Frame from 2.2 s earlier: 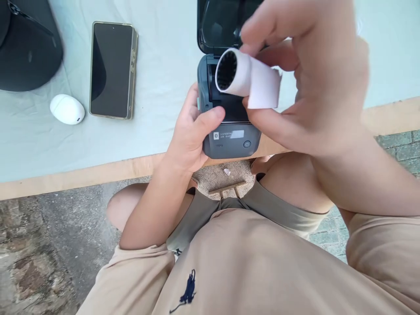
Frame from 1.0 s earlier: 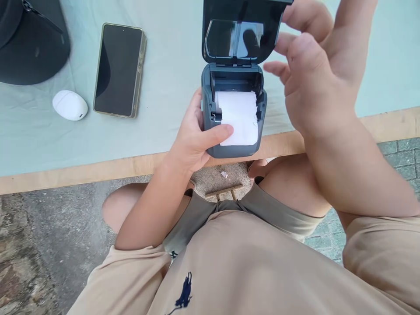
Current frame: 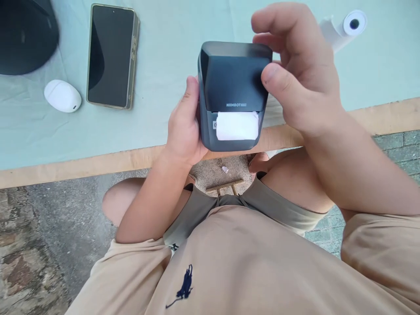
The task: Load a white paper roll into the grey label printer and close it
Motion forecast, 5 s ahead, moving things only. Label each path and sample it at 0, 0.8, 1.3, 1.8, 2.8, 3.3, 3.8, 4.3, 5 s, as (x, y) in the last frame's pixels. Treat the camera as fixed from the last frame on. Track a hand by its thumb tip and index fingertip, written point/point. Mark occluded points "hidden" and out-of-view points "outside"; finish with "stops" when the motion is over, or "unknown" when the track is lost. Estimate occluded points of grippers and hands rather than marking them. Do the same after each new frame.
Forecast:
thin white paper roll with wide black core: (237, 125) (233, 129) (241, 96) (311, 28) (291, 69) stops
thick white paper roll with narrow core: (343, 31) (343, 31) (343, 31) (343, 31) (343, 31) outside hidden hidden (239, 97)
left hand: (192, 71)/(238, 71) (193, 73)/(227, 77) (204, 74)/(228, 72) (205, 71)/(230, 70) (203, 63)/(238, 73) (204, 61)/(236, 71) (223, 80)/(224, 69) (220, 86)/(222, 67) (234, 125)/(222, 73)

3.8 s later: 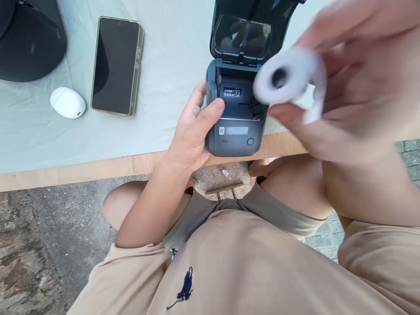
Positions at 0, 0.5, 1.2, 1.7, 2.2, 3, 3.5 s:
thick white paper roll with narrow core: hidden hidden (240, 113) (240, 121) (240, 141) (241, 151) (241, 148)
left hand: (224, 93)/(226, 82) (221, 99)/(223, 79) (234, 135)/(224, 84) (236, 138)/(220, 80) (235, 138)/(224, 81) (234, 118)/(234, 92) (204, 85)/(239, 84)
right hand: (278, 102)/(277, 60) (251, 108)/(250, 99) unknown

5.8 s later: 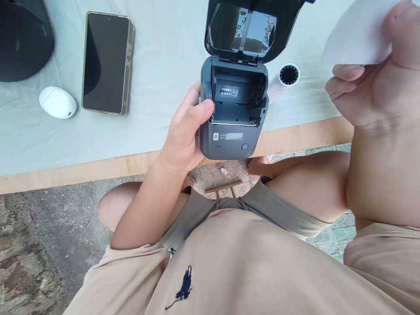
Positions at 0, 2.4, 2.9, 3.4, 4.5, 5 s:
thin white paper roll with wide black core: (284, 81) hidden (245, 90) (225, 108) (233, 145) (232, 142)
thick white paper roll with narrow core: (364, 33) hidden (333, 51) stops
left hand: (213, 96)/(222, 83) (221, 95)/(224, 83) (217, 98)/(224, 87) (224, 113)/(218, 86) (227, 109)/(217, 80) (226, 107)/(220, 81)

